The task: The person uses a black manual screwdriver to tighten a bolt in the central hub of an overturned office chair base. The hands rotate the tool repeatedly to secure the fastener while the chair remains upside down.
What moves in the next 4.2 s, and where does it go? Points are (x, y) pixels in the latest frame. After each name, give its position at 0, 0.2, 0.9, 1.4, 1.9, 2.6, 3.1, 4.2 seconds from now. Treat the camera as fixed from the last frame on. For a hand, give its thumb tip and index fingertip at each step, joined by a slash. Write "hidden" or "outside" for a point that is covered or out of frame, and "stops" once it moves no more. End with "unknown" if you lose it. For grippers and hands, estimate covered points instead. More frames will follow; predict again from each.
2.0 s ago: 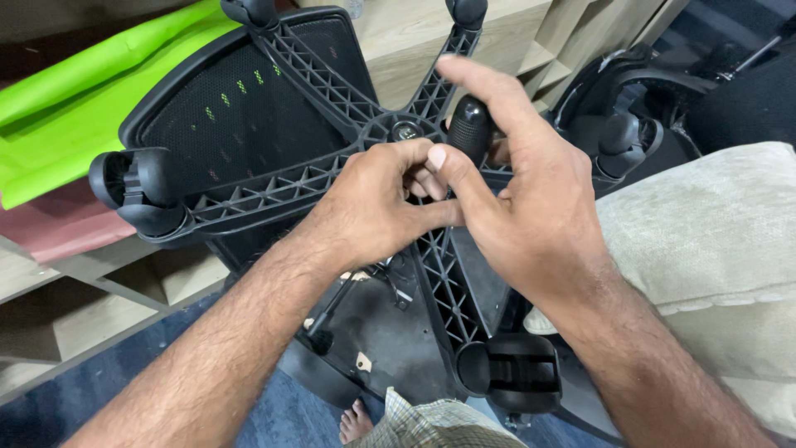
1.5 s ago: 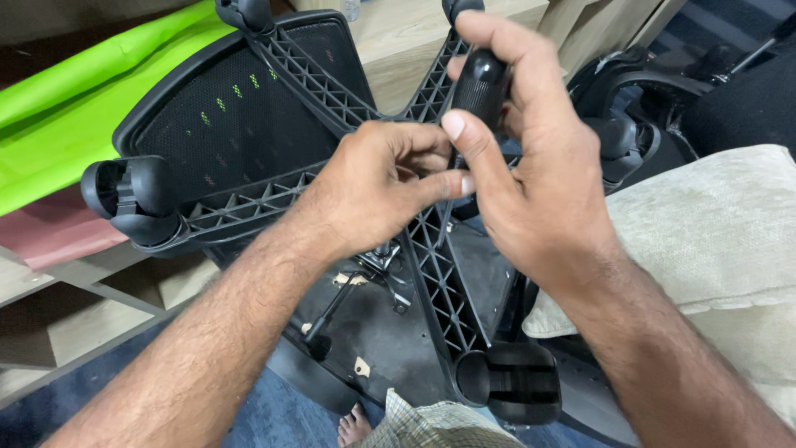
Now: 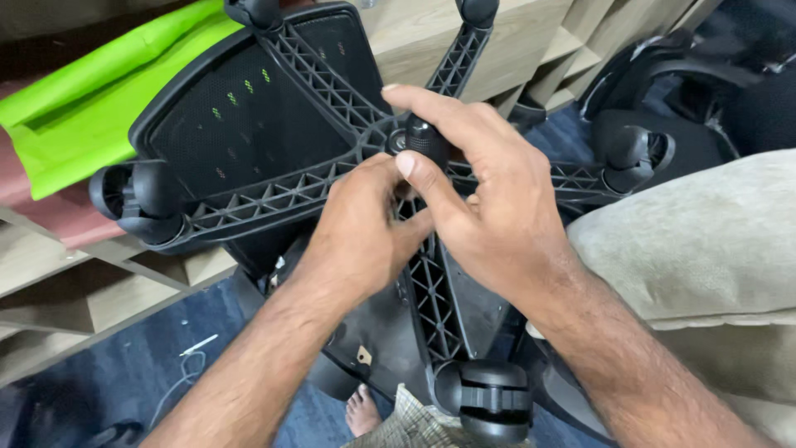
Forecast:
black screwdriver: (423, 152) (431, 151) (441, 156) (437, 166) (447, 156) (452, 160) (444, 173) (435, 157)
left hand: (437, 211)/(419, 181) (444, 211)/(436, 179) (439, 221)/(416, 195) (434, 228)/(415, 203) (440, 215)/(418, 196) (450, 216)/(424, 191) (457, 208)/(435, 177) (445, 209)/(432, 174)
right hand: (404, 161)/(397, 90) (428, 166)/(411, 101) (420, 174)/(423, 103) (433, 187)/(434, 118) (451, 188)/(447, 105) (436, 168)/(431, 98) (437, 185)/(420, 133) (434, 171)/(420, 118)

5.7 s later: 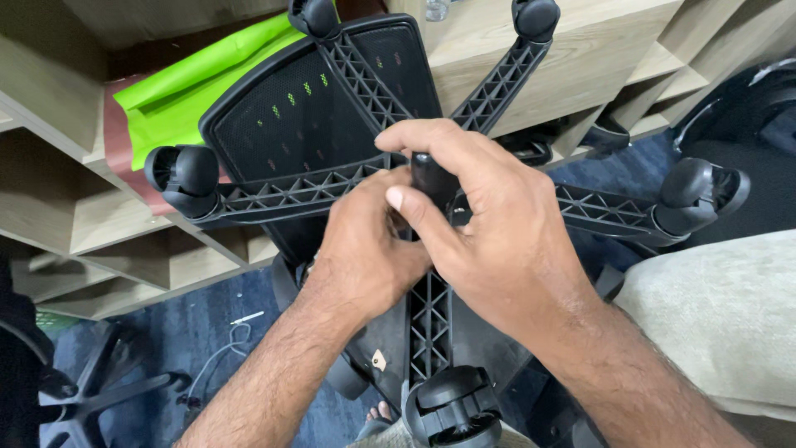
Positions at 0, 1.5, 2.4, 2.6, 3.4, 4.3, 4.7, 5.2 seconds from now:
black screwdriver: (432, 182) (425, 180) (423, 161) (428, 178) (423, 167) (421, 177) (443, 170) (473, 148)
left hand: (440, 233)/(433, 180) (429, 237)/(417, 209) (436, 226)/(441, 196) (419, 233)/(412, 206) (446, 221)/(451, 175) (441, 231)/(424, 198) (434, 259)/(435, 174) (453, 198)/(468, 164)
right hand: (405, 197)/(396, 142) (387, 196)/(383, 123) (413, 176)/(394, 109) (383, 189)/(390, 132) (407, 186)/(392, 109) (403, 205)/(406, 132) (456, 182)/(434, 110) (472, 166)/(485, 112)

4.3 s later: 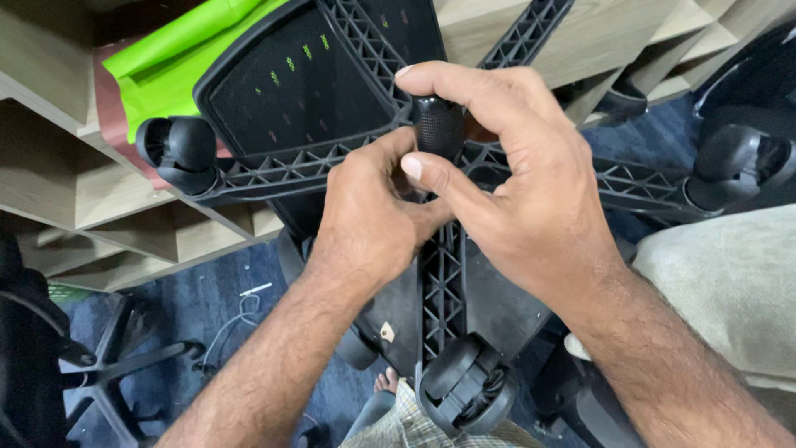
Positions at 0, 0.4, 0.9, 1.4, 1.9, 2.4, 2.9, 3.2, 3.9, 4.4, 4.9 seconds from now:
black screwdriver: (437, 139) (461, 132) (497, 105) (436, 113) (409, 140) (425, 139) (406, 137) (404, 137) (419, 139) (416, 148) (416, 140)
left hand: (456, 200)/(438, 164) (448, 229)/(451, 137) (471, 164)/(489, 126) (428, 181)/(441, 152) (413, 208)/(430, 184) (418, 210)/(431, 165) (405, 213)/(416, 192) (420, 210)/(403, 176) (421, 196)/(410, 176) (417, 217)/(399, 193) (415, 205)/(409, 171)
right hand: (417, 171)/(423, 85) (477, 144)/(456, 58) (496, 126)/(515, 61) (415, 143)/(429, 38) (377, 160)/(370, 77) (387, 154)/(400, 72) (371, 160)/(371, 58) (358, 153)/(364, 63) (388, 170)/(388, 84) (376, 170)/(386, 87) (367, 153)/(385, 64)

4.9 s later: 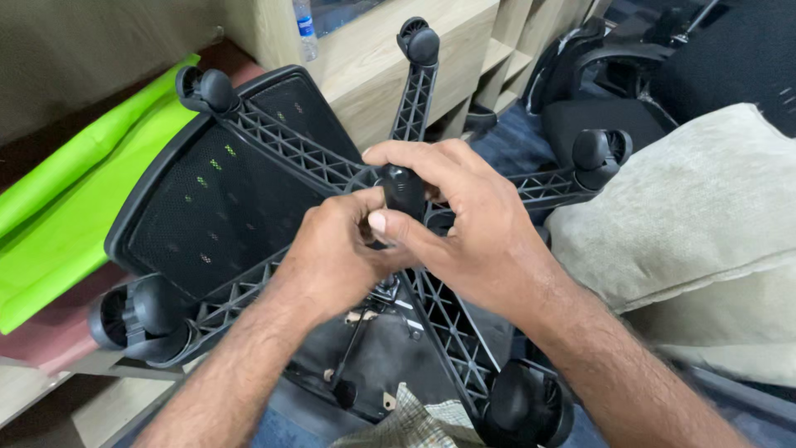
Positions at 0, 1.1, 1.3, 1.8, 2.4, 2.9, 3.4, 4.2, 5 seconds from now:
black screwdriver: (403, 199) (410, 180) (412, 178) (419, 155) (423, 171) (423, 169) (414, 177) (430, 173) (427, 184)
left hand: (414, 253)/(391, 227) (428, 235)/(418, 205) (428, 233)/(411, 220) (431, 212)/(413, 208) (433, 236)/(438, 198) (432, 229)/(418, 201) (417, 237)/(414, 205) (429, 234)/(442, 197) (427, 234)/(425, 210)
right hand: (381, 223)/(375, 150) (387, 204)/(379, 134) (392, 199)/(384, 129) (403, 176)/(395, 96) (416, 185)/(396, 133) (402, 170)/(396, 129) (401, 181)/(386, 128) (418, 187)/(409, 129) (403, 196)/(407, 128)

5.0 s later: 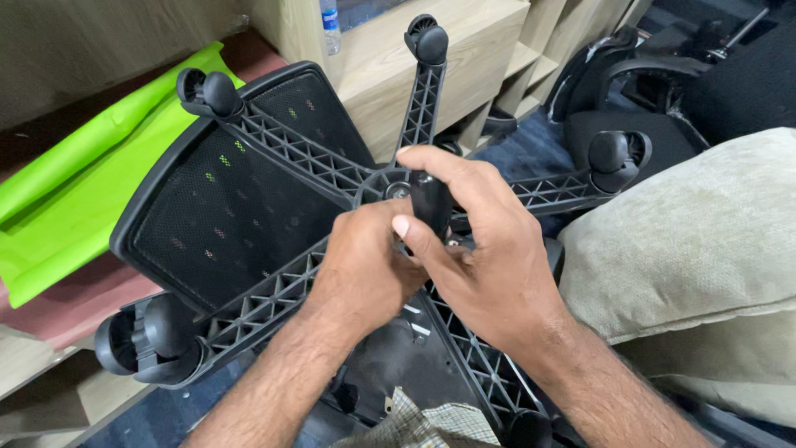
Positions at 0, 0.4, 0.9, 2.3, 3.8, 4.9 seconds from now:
black screwdriver: (430, 208) (433, 202) (425, 206) (441, 179) (435, 204) (434, 196)
left hand: (428, 258)/(429, 231) (430, 259)/(431, 231) (427, 267)/(435, 233) (441, 241)/(439, 211) (439, 243)/(424, 211) (433, 248)/(422, 206)
right hand: (402, 224)/(409, 152) (415, 220)/(417, 151) (415, 223)/(407, 150) (420, 210)/(426, 108) (421, 226)/(411, 170) (421, 210)/(407, 163)

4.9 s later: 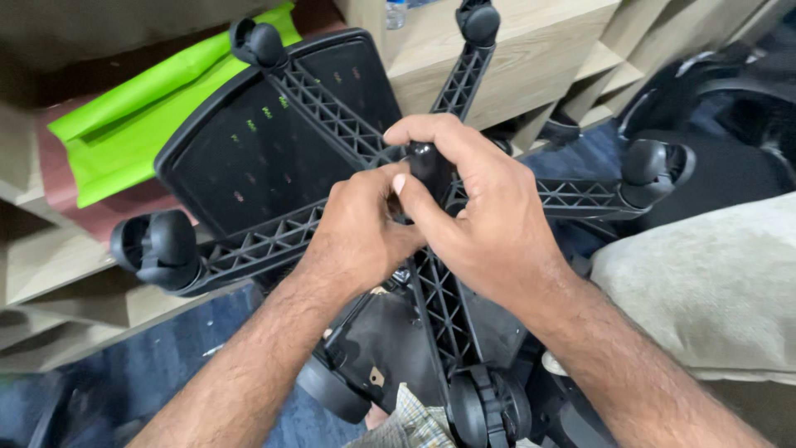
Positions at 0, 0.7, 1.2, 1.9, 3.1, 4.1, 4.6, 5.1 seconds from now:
black screwdriver: (429, 174) (435, 167) (434, 168) (440, 154) (435, 167) (436, 164) (444, 158) (439, 155)
left hand: (424, 227)/(424, 186) (431, 233)/(439, 200) (431, 230)/(433, 205) (439, 235)/(441, 212) (442, 208)/(431, 179) (442, 190)/(430, 183) (447, 215)/(437, 182) (427, 212)/(431, 188)
right hand: (405, 179)/(398, 132) (406, 173)/(407, 116) (404, 180)/(403, 121) (405, 169)/(411, 82) (413, 175)/(407, 123) (425, 171)/(419, 121) (425, 164)/(421, 114) (415, 157)/(413, 115)

